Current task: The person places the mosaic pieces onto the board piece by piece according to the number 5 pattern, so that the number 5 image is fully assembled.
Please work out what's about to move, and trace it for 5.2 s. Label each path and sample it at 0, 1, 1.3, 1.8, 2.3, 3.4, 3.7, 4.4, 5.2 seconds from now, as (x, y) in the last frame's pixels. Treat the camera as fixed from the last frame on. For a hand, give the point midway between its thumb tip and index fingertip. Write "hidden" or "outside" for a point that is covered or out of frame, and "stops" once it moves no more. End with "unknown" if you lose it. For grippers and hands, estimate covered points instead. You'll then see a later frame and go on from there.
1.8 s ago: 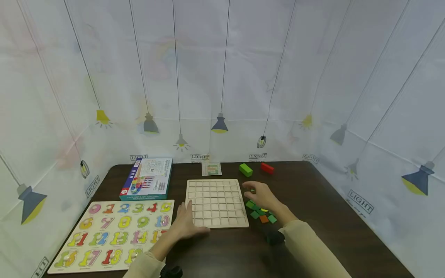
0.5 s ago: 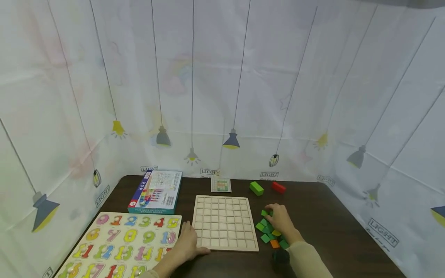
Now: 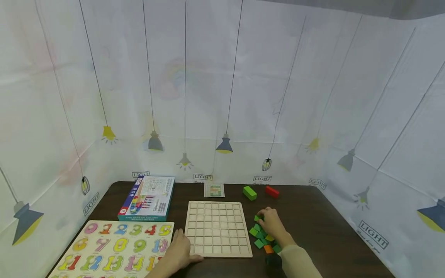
light green square tile: (261, 215) (241, 211) (234, 209) (230, 211) stops
light green square tile: hidden (266, 218) (266, 218) (266, 218) (266, 218) (266, 218) (266, 218) (265, 217) (246, 209)
right hand: (265, 215) (249, 208) (242, 206) (238, 208) (239, 208) (275, 214) (274, 215) (272, 213) (254, 206)

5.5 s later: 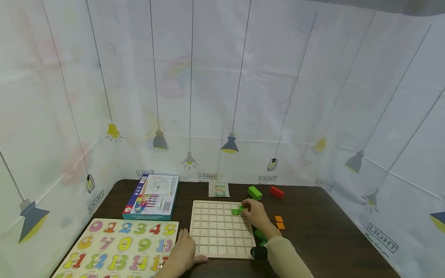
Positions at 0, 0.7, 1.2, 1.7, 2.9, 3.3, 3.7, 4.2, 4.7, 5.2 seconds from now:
light green square tile: (241, 208) (227, 210) stops
light green square tile: (271, 226) (271, 226) (271, 226) (271, 226) (271, 226) (271, 226) (269, 225) (267, 224) (266, 223) (263, 216)
right hand: (249, 205) (235, 207) (234, 208) (234, 207) (275, 216) (276, 219) (274, 220) (276, 219) (274, 218) (270, 211)

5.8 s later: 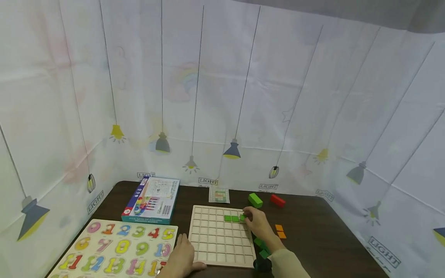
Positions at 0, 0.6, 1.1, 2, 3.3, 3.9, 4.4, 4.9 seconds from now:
light green square tile: (242, 219) (226, 217) (221, 216) stops
right hand: (250, 213) (235, 211) (229, 212) (230, 211) (267, 224) (281, 238) (288, 244) (288, 244)

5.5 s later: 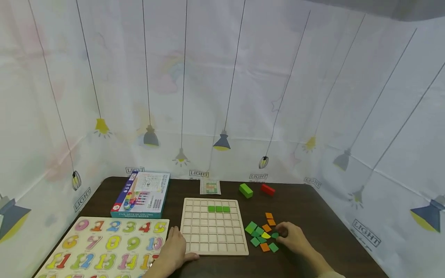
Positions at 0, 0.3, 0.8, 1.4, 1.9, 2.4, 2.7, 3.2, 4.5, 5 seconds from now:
dark green quarter-circle tile: (275, 235) (273, 233) (255, 223) (229, 213) (216, 209) (207, 207) stops
right hand: (282, 232) (279, 228) (262, 218) (238, 207) (225, 204) (216, 203) (213, 203) (213, 203) (267, 204) (273, 209)

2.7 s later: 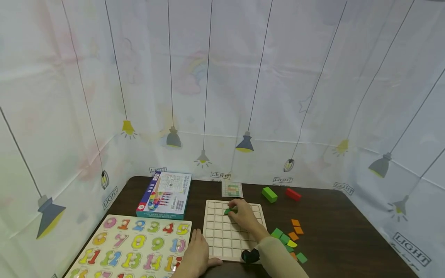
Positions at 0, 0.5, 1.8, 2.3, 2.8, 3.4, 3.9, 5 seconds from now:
orange square tile: (296, 222) (296, 222) hidden hidden (293, 222) (289, 217) (270, 213) (234, 216)
right hand: (236, 206) (236, 206) (294, 210) (301, 217) (304, 218) (299, 214) (277, 209) (242, 211)

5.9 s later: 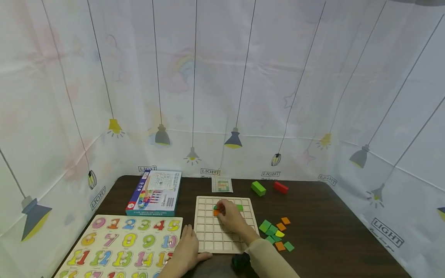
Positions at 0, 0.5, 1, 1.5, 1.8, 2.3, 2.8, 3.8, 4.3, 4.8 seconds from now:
orange square tile: (286, 221) (286, 221) (286, 221) (286, 221) (286, 221) (285, 221) (285, 221) (252, 213) (233, 214) (220, 218)
right hand: (225, 207) (235, 206) (265, 206) (291, 211) (294, 214) (292, 216) (291, 216) (260, 209) (241, 209) (228, 212)

